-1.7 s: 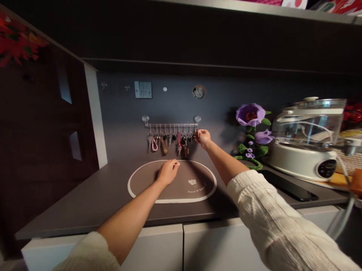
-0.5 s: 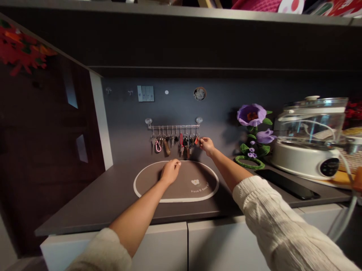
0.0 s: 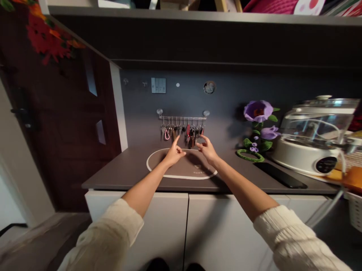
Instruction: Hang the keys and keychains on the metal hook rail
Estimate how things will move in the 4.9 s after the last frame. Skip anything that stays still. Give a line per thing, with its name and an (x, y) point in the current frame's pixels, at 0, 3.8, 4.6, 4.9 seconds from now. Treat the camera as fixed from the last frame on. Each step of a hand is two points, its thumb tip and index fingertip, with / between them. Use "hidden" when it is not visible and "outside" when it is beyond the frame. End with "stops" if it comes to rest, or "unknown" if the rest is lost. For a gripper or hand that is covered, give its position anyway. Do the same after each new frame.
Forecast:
keys with pink loop: (167, 135) (168, 130) (170, 156) (170, 158)
keys with red strap: (188, 132) (192, 127) (188, 159) (186, 156)
keys with small red tag: (201, 133) hidden (187, 165) hidden
left hand: (185, 153)/(178, 136) (174, 129)/(170, 128) (174, 157)/(173, 151) (173, 165)/(172, 152)
right hand: (197, 143)/(199, 135) (188, 129)/(193, 126) (186, 154)/(186, 150) (187, 159)/(187, 149)

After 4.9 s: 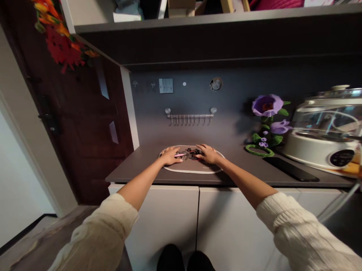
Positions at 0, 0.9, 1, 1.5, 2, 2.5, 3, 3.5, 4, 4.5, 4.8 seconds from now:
left hand: (183, 161)/(181, 150) (166, 141)/(166, 156) (166, 140)/(165, 155) (175, 138)/(172, 142) (174, 146)/(178, 145) (176, 150)/(178, 151) (174, 146)/(177, 146) (175, 143)/(175, 143) (175, 139)/(175, 139) stops
right hand: (196, 156)/(195, 146) (204, 140)/(205, 156) (203, 138)/(204, 154) (186, 136)/(187, 139) (184, 143)/(183, 141) (184, 146)/(182, 145) (182, 146)/(180, 145) (180, 144)/(178, 143) (179, 142)/(178, 139) (179, 140)/(177, 141) (178, 141)/(177, 142)

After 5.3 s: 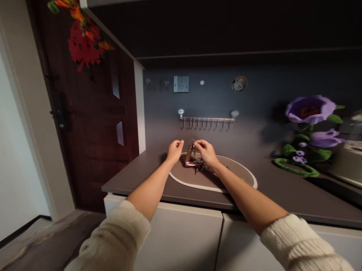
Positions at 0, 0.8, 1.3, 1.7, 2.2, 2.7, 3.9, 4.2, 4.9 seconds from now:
keys with brown fob: (190, 151) (182, 134) stops
small black-headed keys: (197, 167) (197, 167) (197, 167) (197, 167) (197, 167) (197, 167) (190, 162) (189, 161) (190, 156)
left hand: (183, 141)/(184, 145) (177, 144)/(178, 147) (177, 144)/(178, 147) (177, 144)/(179, 147) (182, 147)/(183, 149) (187, 154)/(189, 155) (187, 158)/(188, 159) (187, 154)/(188, 156) (188, 150)/(189, 150)
right hand: (195, 143)/(193, 144) (187, 125)/(187, 125) (187, 128)/(186, 128) (188, 130)/(186, 130) (192, 136)/(191, 136) (196, 150)/(195, 149) (196, 158)/(192, 157) (195, 158)/(192, 157) (192, 153)/(190, 154)

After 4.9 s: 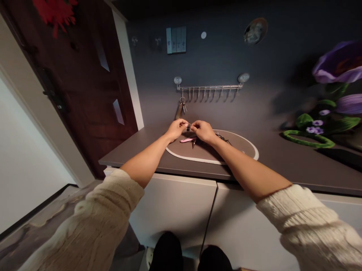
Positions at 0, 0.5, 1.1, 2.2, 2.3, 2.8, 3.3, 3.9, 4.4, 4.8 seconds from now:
small black-headed keys: (188, 129) (190, 128) (193, 125) (189, 103) stops
left hand: (188, 124)/(188, 125) (189, 124)/(190, 124) (185, 123)/(187, 127) (186, 126)/(187, 131) (186, 126)/(187, 131) (186, 126)/(187, 131) (186, 126)/(187, 131) (190, 127)/(191, 129) (196, 130)/(199, 130) (198, 132)/(200, 134)
right hand: (192, 127)/(190, 128) (192, 125)/(192, 127) (197, 121)/(196, 123) (192, 97)/(191, 98) (192, 98)/(191, 98) (192, 101)/(191, 101) (193, 103)/(192, 104) (203, 111)/(202, 112) (208, 127)/(205, 124) (207, 129)/(203, 126)

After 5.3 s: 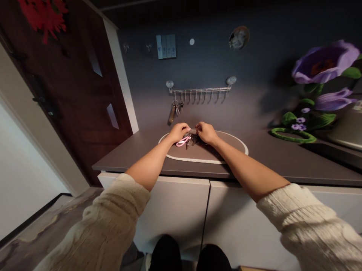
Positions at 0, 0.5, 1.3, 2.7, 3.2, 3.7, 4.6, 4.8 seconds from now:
keys with pink loop: (183, 141) (187, 136) (195, 133) (188, 109) (189, 113) stops
left hand: (189, 129)/(190, 131) (187, 122)/(188, 123) (190, 119)/(190, 120) (178, 120)/(181, 125) (178, 120)/(181, 126) (179, 121)/(181, 126) (187, 139)/(189, 138) (186, 144)/(189, 141)
right hand: (198, 130)/(195, 128) (193, 126)/(191, 127) (193, 121)/(193, 124) (189, 98)/(188, 100) (189, 101)/(187, 103) unknown

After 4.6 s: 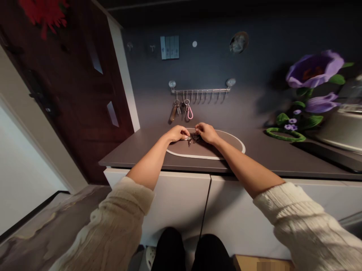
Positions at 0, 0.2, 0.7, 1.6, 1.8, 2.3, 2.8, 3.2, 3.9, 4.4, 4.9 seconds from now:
silver keys on ring: (188, 140) (188, 141) (189, 140) (189, 136) (189, 134) (187, 129) (188, 128) (190, 127) (193, 105) (191, 106) (192, 108)
left hand: (188, 138)/(190, 137) (187, 142)/(190, 139) (188, 140)/(190, 140) (187, 129)/(187, 132) (186, 126)/(188, 129) (186, 122)/(186, 125) (189, 123)/(188, 125) (185, 122)/(186, 124) (187, 128)/(188, 130) stops
right hand: (197, 130)/(194, 128) (197, 131)/(194, 131) (196, 131)/(193, 130) (194, 130)/(192, 130) (193, 130)/(191, 130) (190, 126)/(189, 127) (191, 125)/(190, 127) (192, 122)/(193, 125) (197, 99)/(196, 100) (194, 100)/(193, 100) (195, 103)/(194, 103)

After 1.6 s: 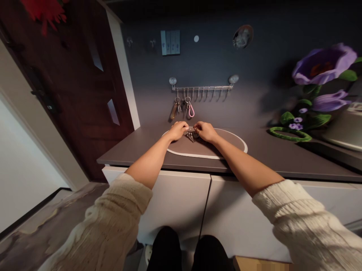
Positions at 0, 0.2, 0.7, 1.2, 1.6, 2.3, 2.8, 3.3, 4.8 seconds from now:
silver keys on ring: (190, 134) (190, 133) (187, 128) (189, 127) (190, 125) (194, 103) (193, 104) (193, 106) (191, 108)
left hand: (187, 128)/(188, 130) (187, 125)/(188, 127) (186, 120)/(187, 123) (190, 121)/(189, 123) (186, 120)/(187, 122) (188, 127)/(188, 129) (189, 127)/(189, 129) (188, 126)/(189, 129) (191, 135)/(194, 136)
right hand: (195, 129)/(193, 128) (193, 128)/(191, 128) (190, 125)/(189, 125) (191, 123)/(191, 125) (193, 120)/(194, 123) (199, 97)/(198, 97) (195, 97)/(195, 98) (196, 101)/(195, 101) (202, 128)/(200, 129)

